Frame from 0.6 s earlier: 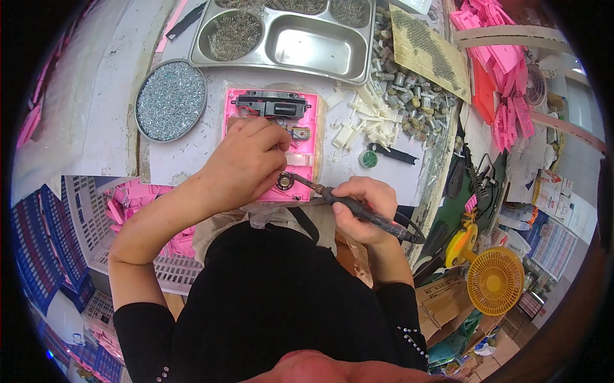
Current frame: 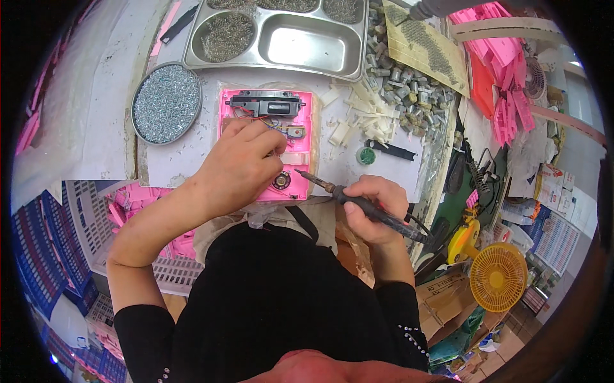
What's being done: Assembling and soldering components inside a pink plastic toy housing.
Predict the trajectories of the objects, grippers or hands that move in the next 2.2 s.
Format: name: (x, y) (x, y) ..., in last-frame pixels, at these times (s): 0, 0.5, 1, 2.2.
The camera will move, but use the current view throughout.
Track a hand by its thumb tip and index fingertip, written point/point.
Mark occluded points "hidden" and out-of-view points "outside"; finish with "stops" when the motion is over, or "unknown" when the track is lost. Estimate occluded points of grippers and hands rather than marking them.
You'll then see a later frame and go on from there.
black soldering iron: (363, 204) (357, 208) (355, 206) (476, 174)
left hand: (271, 175)/(272, 170) (274, 176)/(273, 170) (274, 176)/(273, 170) (257, 187)/(272, 168)
right hand: (343, 207)/(348, 193) (331, 207)/(335, 193) (330, 203)/(333, 190) (466, 207)/(463, 193)

